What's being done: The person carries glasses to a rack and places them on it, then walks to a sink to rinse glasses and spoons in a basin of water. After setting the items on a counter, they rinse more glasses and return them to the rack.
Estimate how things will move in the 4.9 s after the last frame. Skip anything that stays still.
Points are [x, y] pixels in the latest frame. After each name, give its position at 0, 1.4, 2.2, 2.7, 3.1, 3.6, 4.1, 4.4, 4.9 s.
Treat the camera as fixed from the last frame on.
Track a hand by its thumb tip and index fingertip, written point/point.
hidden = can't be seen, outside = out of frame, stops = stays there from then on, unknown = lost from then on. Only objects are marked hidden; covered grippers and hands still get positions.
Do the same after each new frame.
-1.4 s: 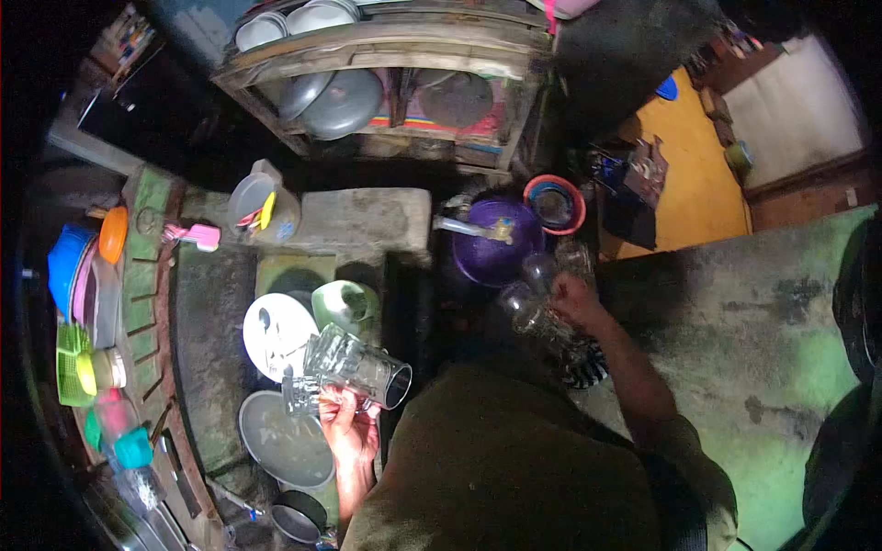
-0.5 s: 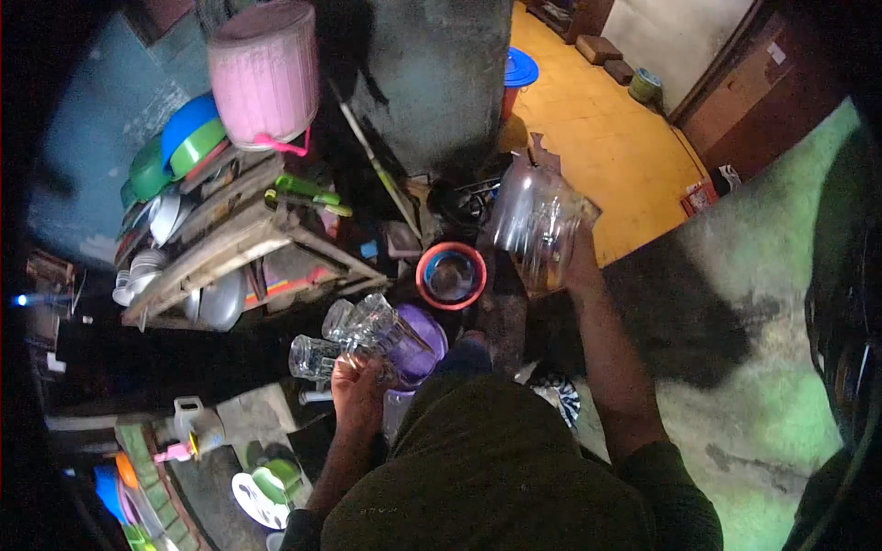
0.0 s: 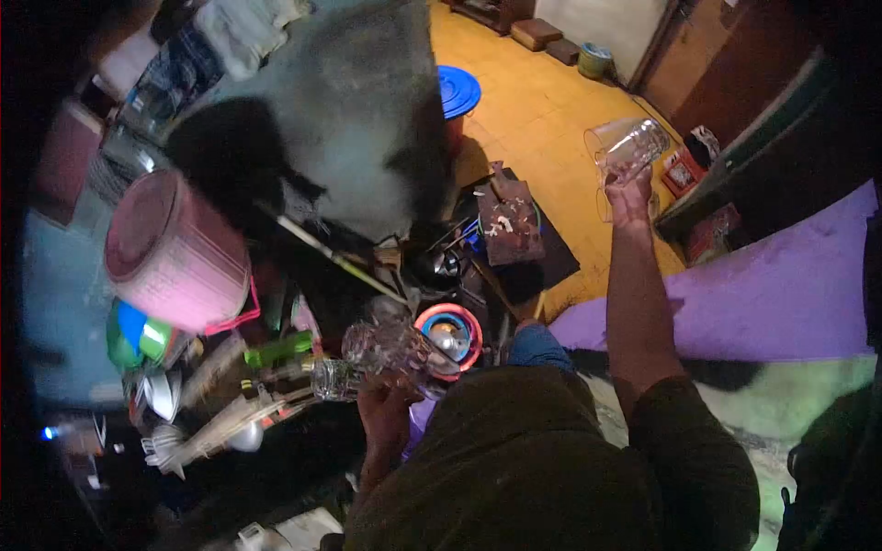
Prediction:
bunch of clear glass mugs: [379, 358] [563, 50] [729, 136] [791, 207] [808, 226] [840, 280] [856, 329] [857, 343] [850, 347]
bunch of clear mugs of mixed sizes: [627, 158] [709, 156] [765, 241] [793, 304] [807, 324] [813, 375] [819, 403] [822, 415] [825, 424]
left hand: [402, 376]/[393, 377] [561, 55]/[555, 51] [724, 142]/[723, 137] [788, 208]/[789, 207] [803, 223]/[806, 228] [837, 287]/[836, 287] [853, 337]/[853, 337] [854, 351]/[855, 348] [849, 351]/[850, 350]
right hand: [643, 154]/[634, 150] [721, 165]/[714, 162] [762, 239]/[771, 246] [791, 316]/[792, 307] [810, 335]/[808, 330] [813, 382]/[812, 377] [819, 410]/[819, 406] [822, 421]/[822, 418] [824, 427]/[823, 426]

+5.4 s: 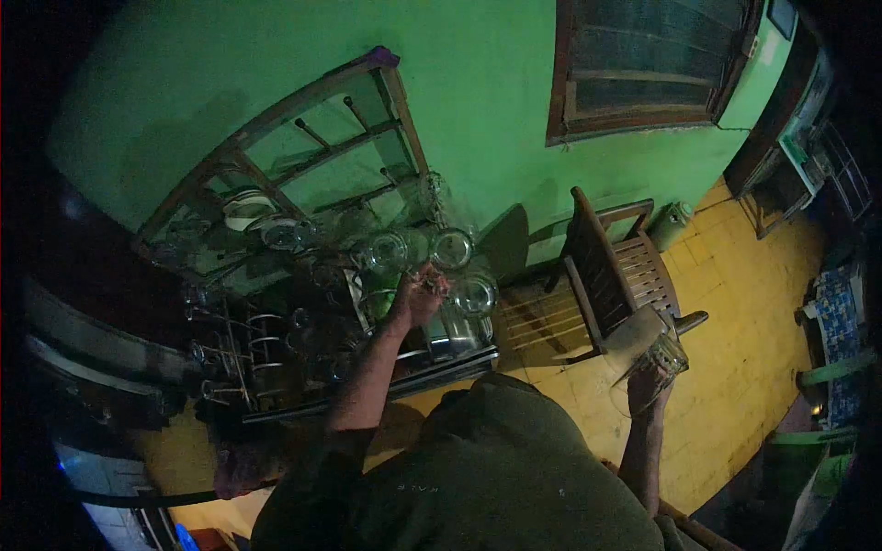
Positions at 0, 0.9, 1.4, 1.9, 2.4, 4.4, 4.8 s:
bunch of clear glass mugs: [430, 264] [426, 265] [422, 269] [405, 272] [347, 194] hidden hidden
bunch of clear mugs of mixed sizes: [645, 354] [561, 305] [581, 285] [576, 266] [585, 272] [574, 222] [563, 217]
clear drinking glass: hidden hidden hidden hidden hidden [442, 159] [437, 186]
left hand: [442, 287]/[437, 278] [448, 283]/[441, 277] [451, 283]/[435, 277] [420, 275]/[425, 280] [382, 200]/[398, 223] [455, 182]/[423, 131] [451, 198]/[418, 168]
right hand: [648, 357]/[650, 351] [580, 313]/[570, 311] [595, 285]/[584, 277] [591, 260]/[583, 254] [586, 279]/[582, 271] [577, 220]/[570, 216] [564, 213]/[564, 206]

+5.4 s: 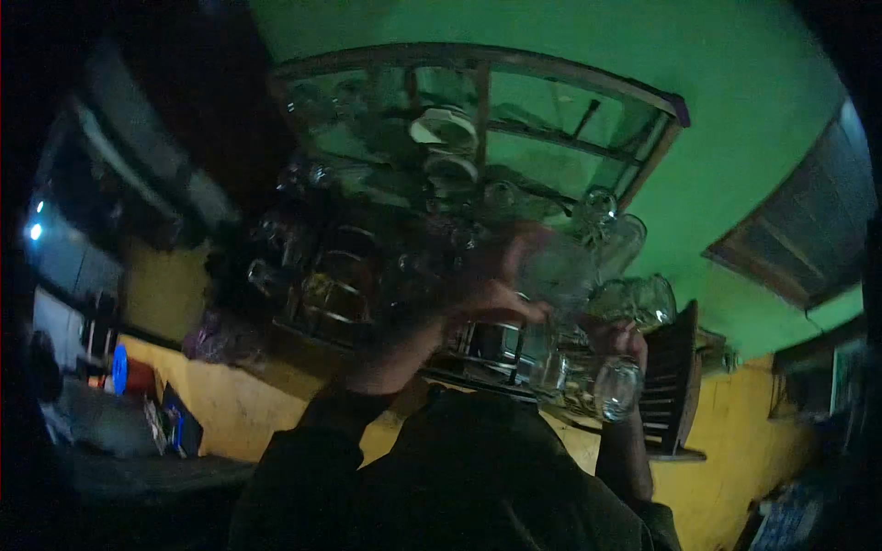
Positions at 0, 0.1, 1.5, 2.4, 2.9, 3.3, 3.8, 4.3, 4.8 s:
bunch of clear mugs of mixed sizes: [612, 337] [591, 345] [654, 153] hidden hidden hidden hidden hidden hidden
translucent plastic mug: [551, 271] [509, 232] hidden hidden hidden hidden hidden hidden hidden
left hand: [544, 309]/[548, 226] [511, 263]/[502, 192] [599, 150]/[646, 95] [304, 347]/[317, 306] [205, 409]/[206, 398] [242, 474]/[246, 477] [210, 456]/[214, 457] [165, 456]/[168, 457] [160, 460]/[164, 460]
right hand: [638, 321]/[613, 320] [607, 327]/[588, 324] [653, 176]/[629, 179] [540, 180]/[552, 146] [228, 384]/[224, 378] [169, 361]/[169, 360] [143, 382]/[145, 381] [153, 371]/[155, 370] [122, 436]/[123, 436]

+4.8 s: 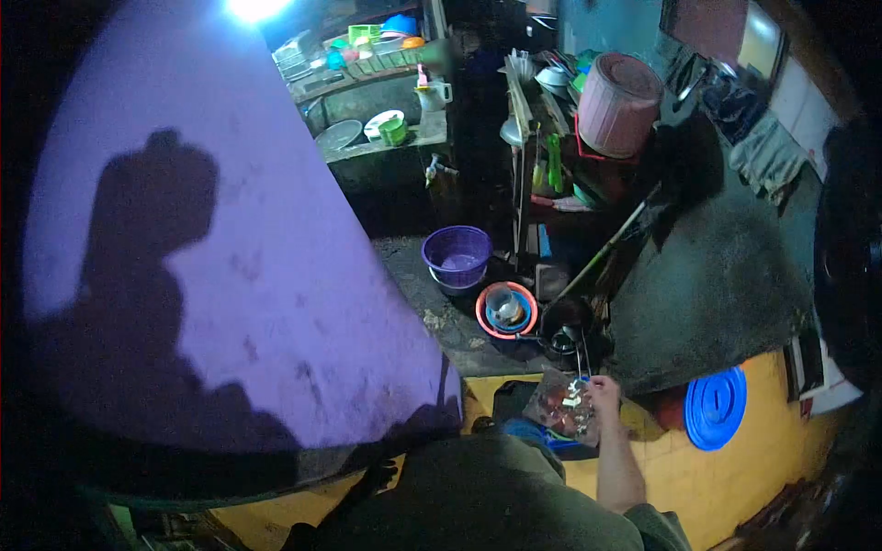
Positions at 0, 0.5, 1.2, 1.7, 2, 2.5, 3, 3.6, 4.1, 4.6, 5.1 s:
left hand: [397, 461]/[397, 461] [409, 433]/[410, 435] [431, 379]/[435, 383] [399, 333]/[404, 337] [379, 316]/[385, 320] [294, 159]/[296, 165] [305, 107]/[302, 109] [322, 142]/[323, 141] [315, 126]/[321, 129] [314, 130]/[316, 131] [312, 124]/[313, 123]
right hand: [584, 383]/[587, 379] [489, 289]/[490, 284] [406, 213]/[404, 212] [324, 212]/[324, 214] [366, 197]/[368, 198] [347, 152]/[349, 153] [341, 138]/[345, 138] [329, 140]/[330, 139] [323, 125]/[325, 133] [311, 136]/[313, 136] [314, 135]/[315, 136]

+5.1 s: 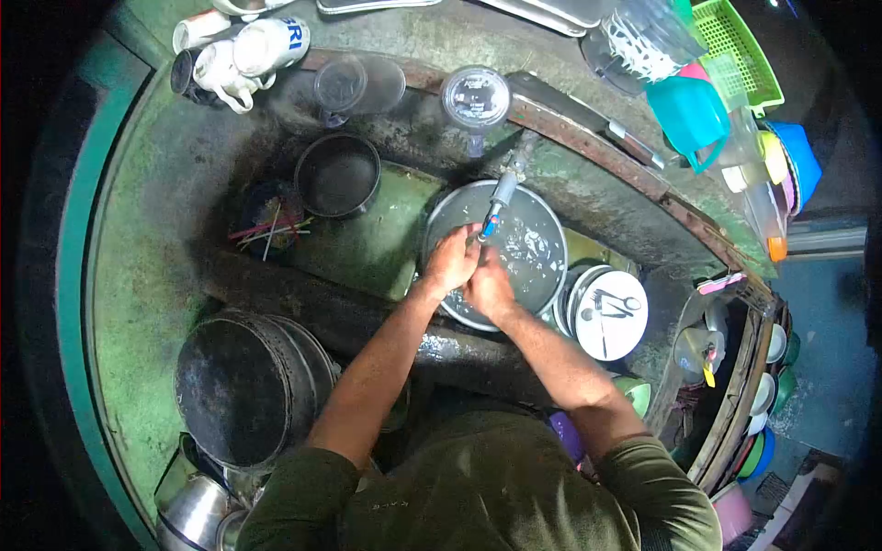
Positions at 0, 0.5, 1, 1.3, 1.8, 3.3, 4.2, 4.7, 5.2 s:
small clear glass mug: [473, 262] [463, 275] [679, 322] [772, 306] [751, 290] [758, 298] stops
small clear glass mug: hidden hidden hidden hidden hidden [471, 262] [452, 268] [533, 321] [757, 307]
left hand: [473, 240]/[473, 224] [449, 255]/[452, 249] [563, 349]/[566, 322] [506, 331]/[502, 318] [474, 251]/[453, 226] [479, 265]/[459, 231] [436, 251]/[453, 247] [531, 310]/[528, 296] [519, 331]/[517, 321]
right hand: [465, 275]/[464, 266] [468, 268]/[478, 270] [693, 316]/[693, 305] [772, 308]/[773, 290] [737, 292]/[726, 273] [473, 274]/[473, 249] [466, 274]/[460, 268] [565, 288]/[554, 293] [763, 301]/[762, 295]

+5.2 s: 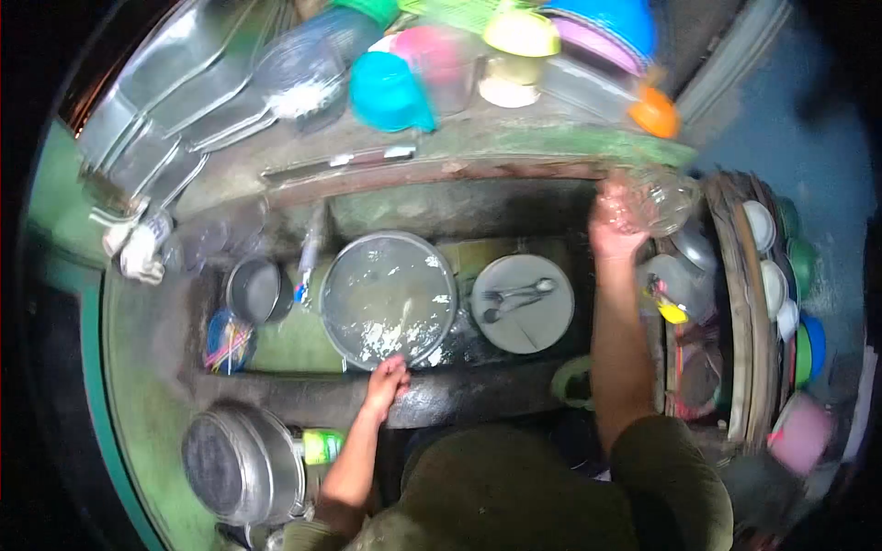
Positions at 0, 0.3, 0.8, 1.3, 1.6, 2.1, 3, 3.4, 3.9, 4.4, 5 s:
small clear glass mug: [656, 201] [635, 185] [644, 187] stops
small clear glass mug: hidden hidden hidden [353, 310] [319, 319] [323, 325] [346, 328] [601, 219] [604, 171] [585, 162] hidden
large clear plastic mug: [234, 226] [234, 226] [234, 226] [234, 226] [234, 226] [234, 226] [234, 226] [234, 226] [237, 226] [307, 138] [608, 157]
left hand: [402, 361]/[404, 353] [367, 327]/[355, 317] [381, 304]/[373, 299] [364, 321]/[349, 307] [335, 330]/[331, 310] [316, 330]/[318, 306] [327, 337]/[340, 327] [321, 360]/[332, 351] [239, 240]/[194, 202] [381, 177]/[315, 61] [643, 189]/[637, 131]
right hand: [643, 190]/[630, 183] [611, 186]/[595, 173] [530, 303]/[508, 311] [426, 300]/[420, 308] [333, 316]/[335, 294] [322, 333]/[324, 325] [351, 308]/[355, 312] [564, 215]/[563, 201] [601, 170]/[581, 161] [590, 172]/[566, 167] [614, 258]/[577, 256]

